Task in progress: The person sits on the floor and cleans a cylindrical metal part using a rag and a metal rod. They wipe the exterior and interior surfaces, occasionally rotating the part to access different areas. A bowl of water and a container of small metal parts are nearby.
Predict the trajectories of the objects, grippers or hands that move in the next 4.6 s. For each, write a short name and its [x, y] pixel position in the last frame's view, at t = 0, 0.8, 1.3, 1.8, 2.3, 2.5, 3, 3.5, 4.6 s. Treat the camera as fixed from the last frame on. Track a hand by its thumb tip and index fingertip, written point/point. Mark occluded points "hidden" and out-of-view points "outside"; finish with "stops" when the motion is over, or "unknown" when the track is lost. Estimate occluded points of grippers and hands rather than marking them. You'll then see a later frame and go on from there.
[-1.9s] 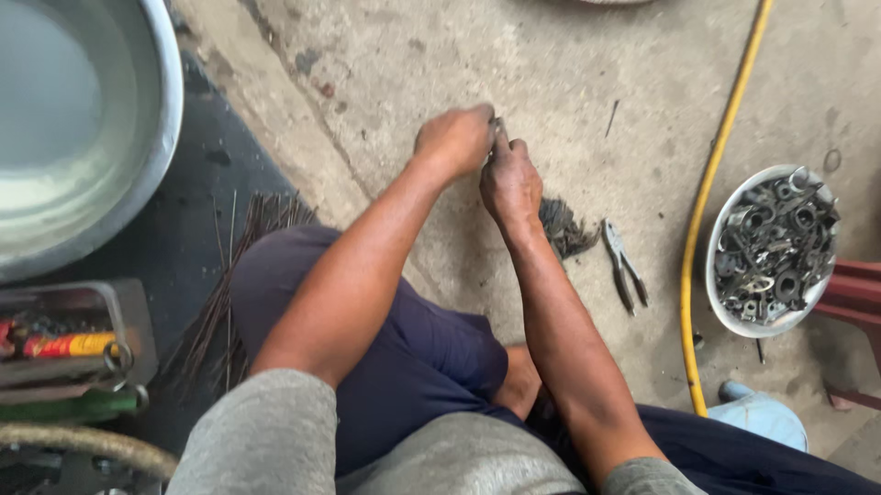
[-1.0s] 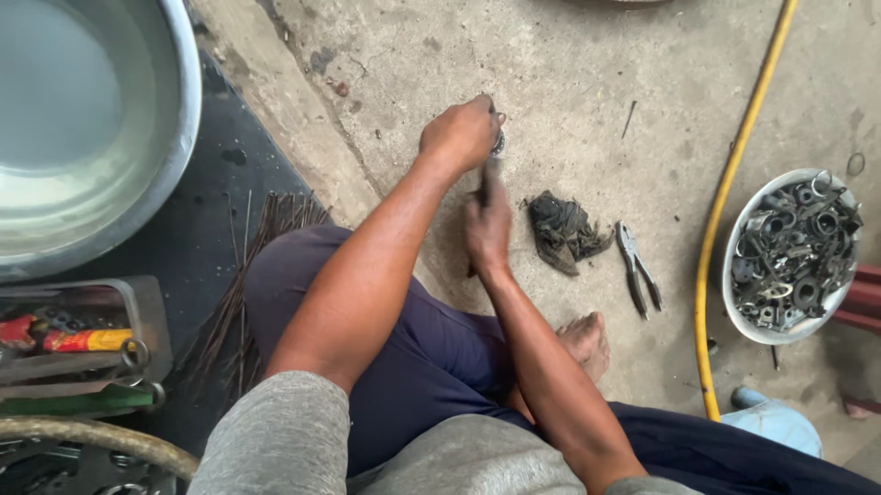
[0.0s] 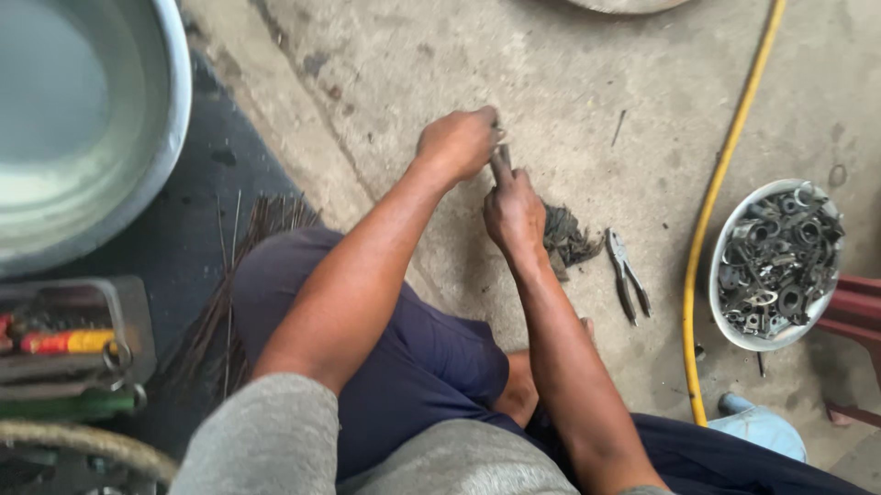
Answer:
cylindrical metal wheel hub: [496, 135] [486, 145] [484, 139] [484, 134] [475, 137] [479, 133] [479, 138] [481, 130] [487, 132]
flat dark metal rod: [500, 179] [497, 178] [483, 199] [484, 189] [485, 203] [486, 194] [492, 202] [491, 190] [498, 189]
left hand: [495, 130]/[485, 127] [485, 130]/[467, 126] [484, 123]/[463, 130] [484, 115]/[463, 123] [479, 116]/[460, 119] [474, 123]/[462, 122] [481, 118]/[463, 119] [483, 119]/[461, 125] [488, 123]/[471, 120]
right hand: [501, 184]/[495, 141] [501, 180]/[501, 153] [482, 182]/[500, 138] [480, 178]/[497, 133] [483, 178]/[487, 136] [481, 177]/[483, 139] [484, 173]/[489, 130] [485, 173]/[492, 124] [496, 165]/[495, 122]

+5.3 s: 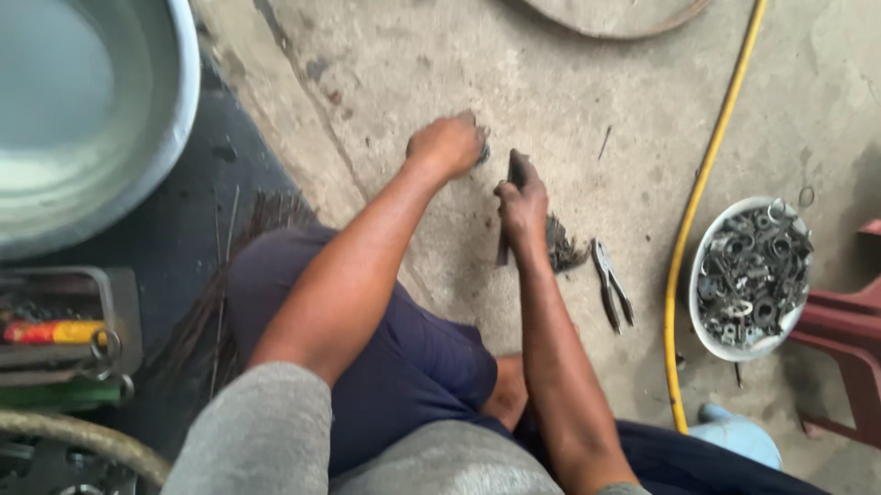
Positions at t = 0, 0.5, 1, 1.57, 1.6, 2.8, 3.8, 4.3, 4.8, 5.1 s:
flat dark metal rod: [507, 210] [491, 195] [478, 210] [478, 213] [484, 217] [476, 204] [479, 197] [482, 197] [509, 208] [499, 205]
right hand: [505, 194]/[516, 162] [487, 177]/[493, 145] [478, 188]/[482, 140] [479, 203]/[485, 166] [482, 204]/[490, 168] [479, 181]/[492, 146] [483, 174]/[486, 139] [483, 177]/[485, 145] [510, 180]/[522, 143] [492, 185]/[513, 156]

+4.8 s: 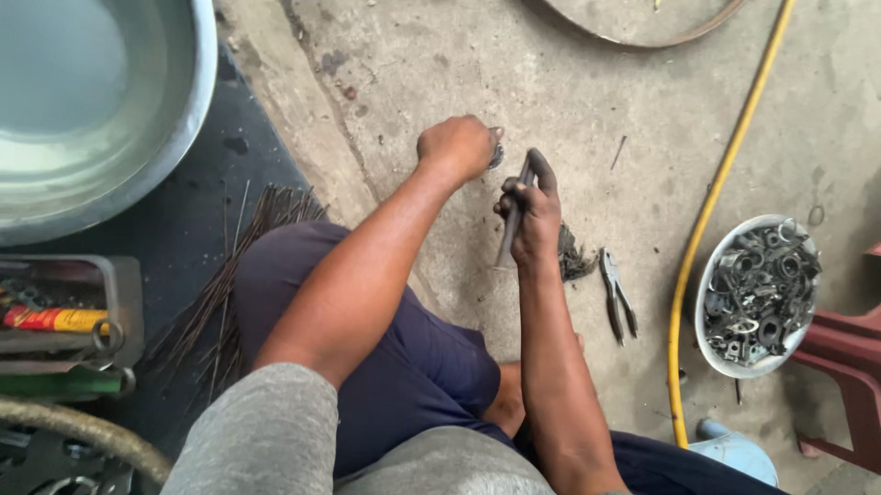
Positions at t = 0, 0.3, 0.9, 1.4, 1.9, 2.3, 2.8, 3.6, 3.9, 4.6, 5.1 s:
flat dark metal rod: [515, 212] [504, 209] [506, 210] [507, 218] [492, 235] [483, 244] [496, 213] [503, 214] [506, 232] [488, 204] [501, 206]
left hand: [499, 128]/[471, 141] [505, 136]/[467, 137] [509, 155]/[480, 136] [510, 145]/[476, 146] [513, 133]/[480, 138] [509, 131]/[472, 136] [502, 128]/[470, 146] [498, 133]/[472, 141] [497, 126]/[469, 120] [495, 124]/[467, 129] [495, 127]/[466, 129]
right hand: [517, 185]/[531, 147] [499, 188]/[521, 159] [503, 169]/[507, 151] [503, 182]/[520, 148] [494, 206]/[508, 176] [478, 210]/[486, 178] [489, 186]/[497, 151] [493, 174]/[501, 147] [511, 199]/[519, 177] [489, 181]/[495, 150] [493, 166]/[494, 140]

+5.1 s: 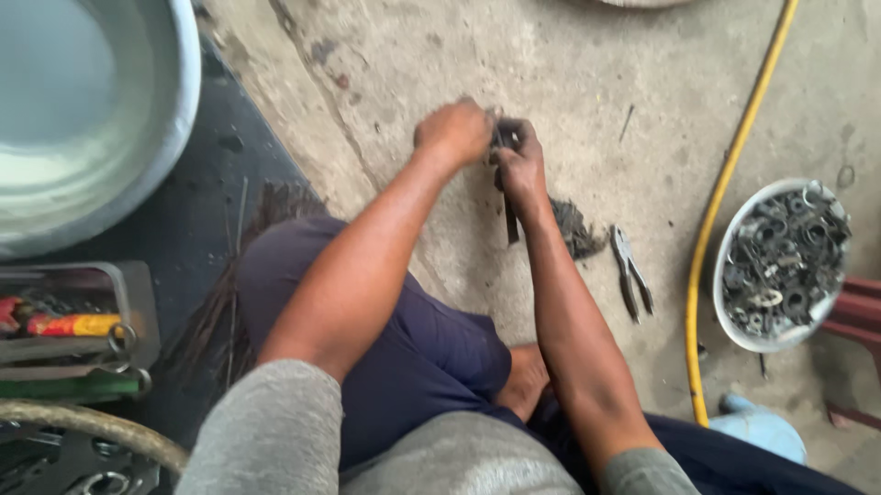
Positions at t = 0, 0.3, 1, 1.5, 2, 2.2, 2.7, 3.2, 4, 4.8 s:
cylindrical metal wheel hub: [493, 131] [497, 121] [493, 129] [490, 121] [497, 110] [498, 109] [495, 110] [495, 118] [450, 146] [447, 159]
flat dark metal rod: [507, 188] [513, 182] [492, 193] [504, 196] [510, 198] [512, 184] [514, 187] [511, 212] [535, 237] [480, 207]
left hand: [497, 106]/[469, 110] [496, 99]/[470, 113] [496, 110]/[473, 128] [494, 104]/[466, 107] [505, 114]/[472, 110] [509, 107]/[473, 128] [497, 101]/[468, 129] [488, 115]/[468, 127] [445, 124]/[453, 109] [448, 132]/[433, 121]
right hand: [497, 147]/[497, 120] [509, 146]/[519, 117] [490, 156]/[500, 126] [495, 160]/[495, 133] [502, 172]/[531, 135] [501, 150]/[520, 102] [503, 159]/[537, 113] [505, 191]/[525, 155] [518, 208]/[530, 181] [466, 183]/[471, 173]

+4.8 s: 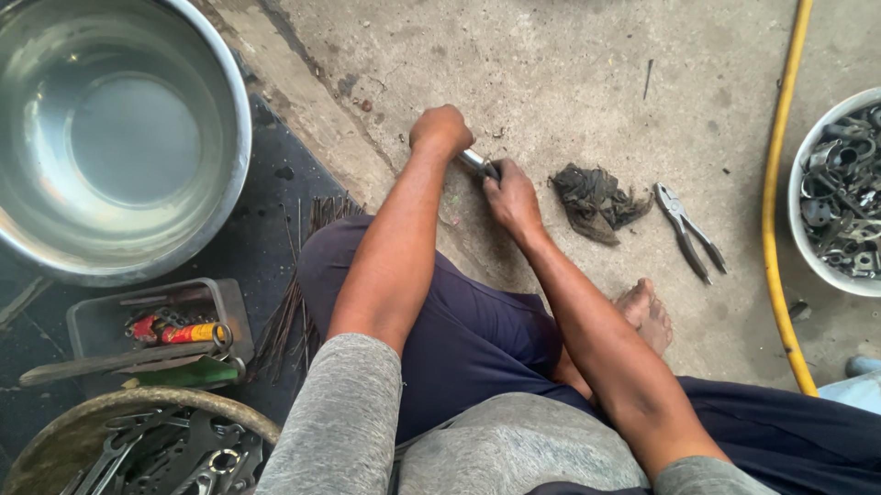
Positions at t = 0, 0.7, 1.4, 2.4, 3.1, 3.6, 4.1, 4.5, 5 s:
cylindrical metal wheel hub: [471, 159] [599, 151] [580, 153] [580, 157] [582, 162] [565, 148] [569, 157] [560, 147] [571, 171]
flat dark metal rod: [507, 195] [767, 147] [670, 162] [697, 164] [695, 175] [663, 153] [647, 181] [644, 173] [647, 165]
left hand: [465, 135]/[452, 130] [605, 176]/[585, 161] [578, 166]/[562, 144] [569, 166]/[563, 151] [576, 137]/[567, 140] [594, 172]/[600, 116] [597, 162]/[606, 138] [589, 167]/[593, 137] [591, 180]/[603, 168]
right hand: [487, 176]/[493, 166] [645, 161]/[662, 142] [611, 166]/[628, 186] [609, 172]/[637, 169] [599, 176]/[629, 188] [612, 121]/[607, 137] [589, 127]/[593, 152] [584, 137]/[587, 148] [579, 145]/[586, 146]

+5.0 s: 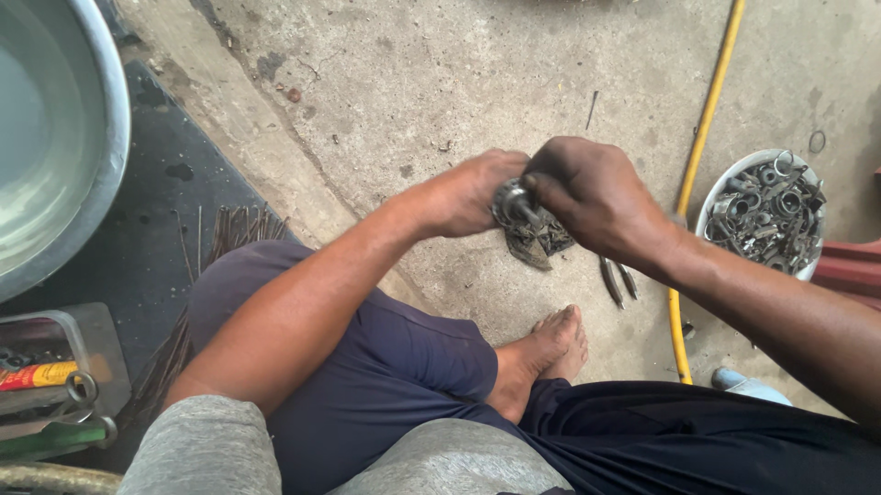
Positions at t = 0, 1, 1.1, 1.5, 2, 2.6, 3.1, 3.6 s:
cylindrical metal wheel hub: [513, 203] [490, 128] [486, 127] [495, 135] [501, 156] [490, 138] [498, 148] [502, 153]
flat dark metal rod: [599, 213] [576, 221] [590, 222] [595, 210] [586, 204] [586, 200] [588, 195] [600, 212]
left hand: [535, 217]/[547, 204] [518, 150]/[524, 117] [512, 153]/[522, 115] [515, 157]/[518, 126] [511, 175]/[521, 149] [514, 163]/[519, 133] [517, 176]/[520, 150] [515, 178]/[520, 148]
right hand: [529, 182]/[534, 182] [520, 192]/[522, 187] [517, 183]/[519, 177] [528, 157]/[530, 161] [533, 141]/[534, 147] [542, 129]/[542, 139] [529, 153]/[532, 147] [531, 152]/[540, 161]

